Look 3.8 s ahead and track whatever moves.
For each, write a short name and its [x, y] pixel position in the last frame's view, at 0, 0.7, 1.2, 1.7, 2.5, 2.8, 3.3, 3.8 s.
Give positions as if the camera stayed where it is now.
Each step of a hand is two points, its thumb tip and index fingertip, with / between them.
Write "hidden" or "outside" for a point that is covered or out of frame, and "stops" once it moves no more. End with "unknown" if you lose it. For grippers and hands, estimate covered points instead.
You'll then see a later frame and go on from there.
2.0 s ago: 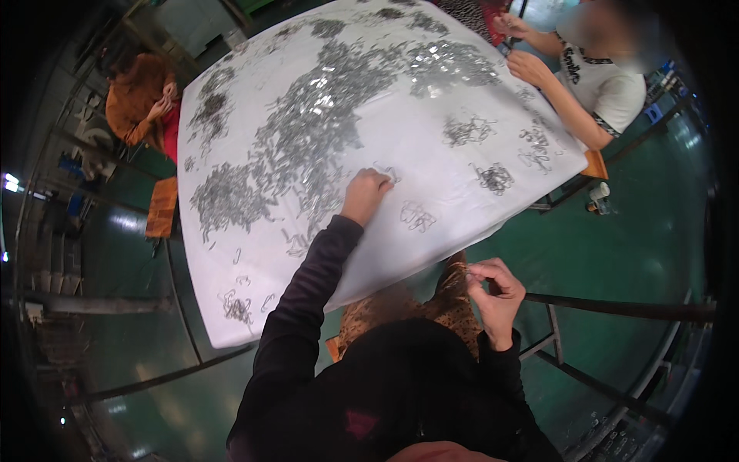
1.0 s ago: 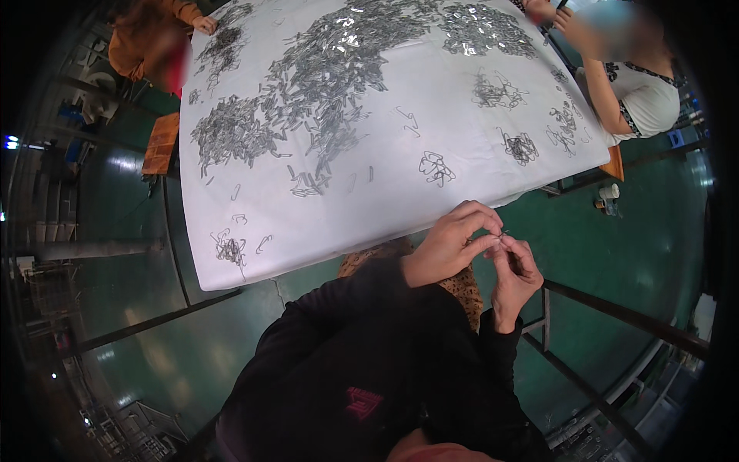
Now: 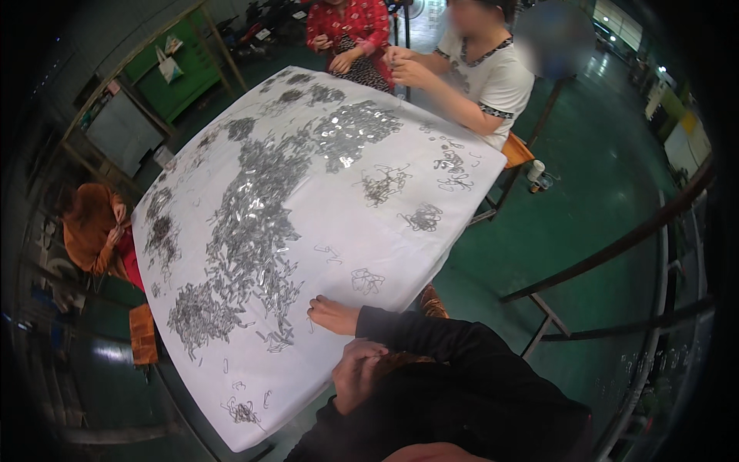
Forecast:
chain of metal hooks and links: hidden hidden [413, 336] [429, 304] [423, 308] [432, 309] [454, 294] [437, 313]
flat oval metal link: [312, 304] [330, 300] [396, 311] [424, 302] hidden hidden hidden hidden
left hand: [377, 354]/[376, 353] [392, 353]/[391, 353] [414, 341]/[410, 336] [425, 315]/[420, 307] [323, 265]/[323, 264] [340, 261]/[340, 259] [447, 304]/[446, 299] [431, 319]/[429, 315]
right hand: [323, 319]/[321, 316] [341, 319]/[335, 315] [402, 303]/[395, 297] [434, 304]/[432, 291] [431, 314]/[428, 303] [437, 313]/[435, 302] [457, 302]/[456, 293] [445, 267]/[438, 258]

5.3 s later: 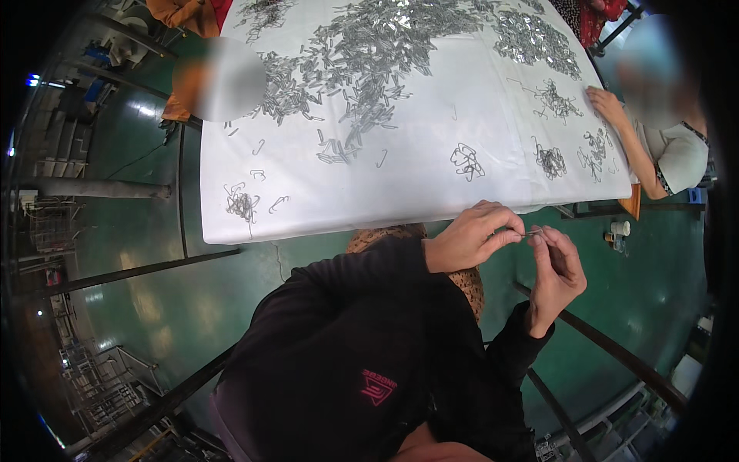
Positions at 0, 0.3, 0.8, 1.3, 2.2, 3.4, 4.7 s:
chain of metal hooks and links: [529, 233] [521, 239] [513, 245] [527, 236] [477, 240] [518, 229] [529, 231]
small wire hook: [382, 158] [382, 158] [371, 145] [536, 227] hidden hidden hidden
left hand: [514, 238]/[516, 233] [508, 243]/[508, 233] [390, 160]/[382, 158] [528, 225]/[526, 221] [469, 237]/[472, 232] [507, 228]/[509, 218] [524, 229]/[522, 224]
right hand: [536, 239]/[545, 227] [527, 243]/[539, 235] [522, 247]/[530, 239] [529, 239]/[537, 230] [399, 131]/[393, 126] [528, 231]/[537, 224] [523, 239]/[533, 232]

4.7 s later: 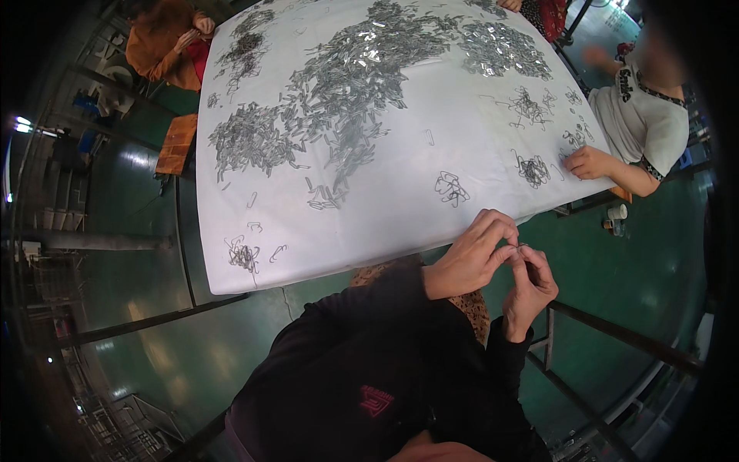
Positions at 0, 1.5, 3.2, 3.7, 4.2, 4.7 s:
chain of metal hooks and links: [516, 247] [480, 262] [528, 260] [534, 244] [519, 243] [514, 246]
small wire hook: [428, 137] [428, 137] [444, 136] [534, 236] [518, 241] hidden
left hand: [511, 247]/[508, 243] [473, 257]/[475, 254] [440, 142]/[442, 139] [533, 246]/[535, 239] [512, 243]/[515, 235] [505, 243]/[506, 241]
right hand: [513, 255]/[521, 247] [467, 180]/[461, 166] [542, 260]/[548, 247] [532, 251]/[539, 241] [515, 252]/[520, 242] [515, 252]/[518, 245]

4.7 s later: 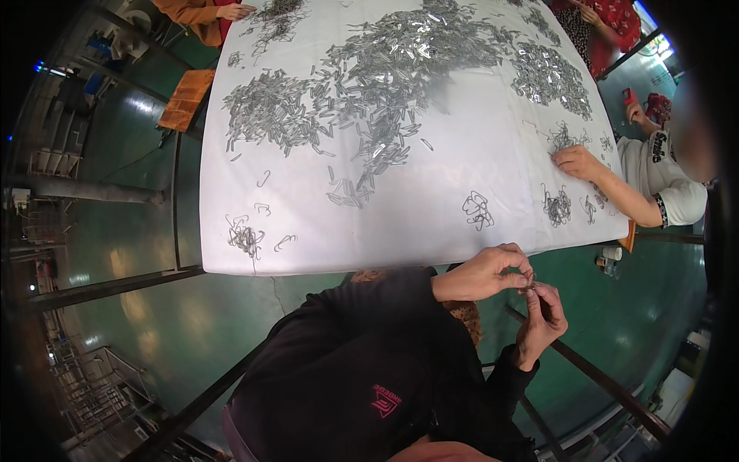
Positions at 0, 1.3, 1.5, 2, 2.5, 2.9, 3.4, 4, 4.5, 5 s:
chain of metal hooks and links: [530, 286] hidden hidden [525, 291] [537, 284] [522, 286] [533, 296] [552, 299] [565, 299] [562, 304]
flat oval metal link: [426, 144] [430, 126] [431, 133] [530, 259] [543, 287] hidden hidden hidden hidden hidden
left hand: [524, 283]/[524, 280] [497, 294]/[500, 297] [492, 296]/[497, 296] [519, 292]/[520, 287] [523, 288]/[525, 274] [370, 147]/[357, 147] [357, 140]/[345, 137] [347, 111]/[338, 109] [433, 124]/[432, 119] [579, 291]/[585, 285]
right hand: [529, 292]/[534, 287] [422, 145]/[421, 142] [425, 156]/[423, 152] [538, 253]/[542, 243] [545, 290]/[556, 287] [537, 291]/[548, 289] [541, 297]/[552, 288] [561, 293]/[567, 285] [574, 296]/[583, 287] [580, 297]/[586, 286]

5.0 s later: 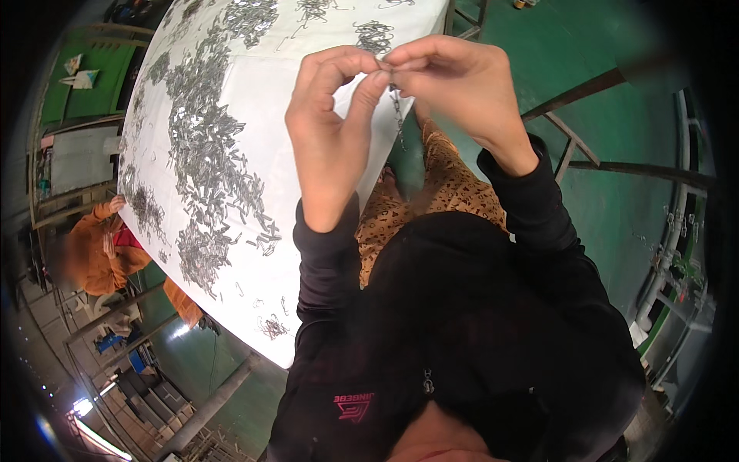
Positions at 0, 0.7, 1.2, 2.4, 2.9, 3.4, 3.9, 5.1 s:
chain of metal hooks and links: [396, 106] [401, 116] hidden hidden [386, 203] [401, 145] [388, 151] [394, 128]
left hand: [384, 76]/[375, 67] [386, 123]/[385, 115] [389, 215]/[384, 211] [377, 229]/[376, 232] [377, 200]/[372, 200] [395, 157]/[389, 150] [274, 146]/[272, 141] [362, 100]/[362, 92]
right hand: [401, 74]/[388, 60] [391, 10]/[374, 2] [258, 175]/[258, 172] [261, 160]/[261, 159] [354, 135]/[342, 131] [406, 138]/[394, 112] [401, 138]/[390, 124] [405, 122]/[396, 115]

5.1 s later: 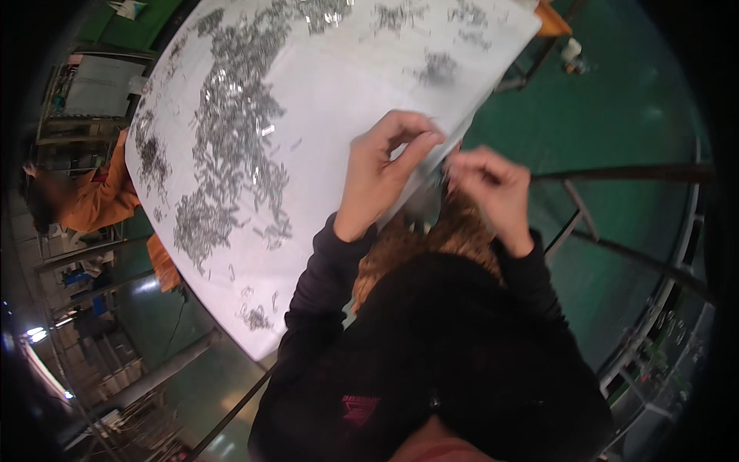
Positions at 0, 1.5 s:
chain of metal hooks and links: [445, 173] [669, 263]
left hand: [428, 140]/[429, 132] [476, 178]/[481, 174]

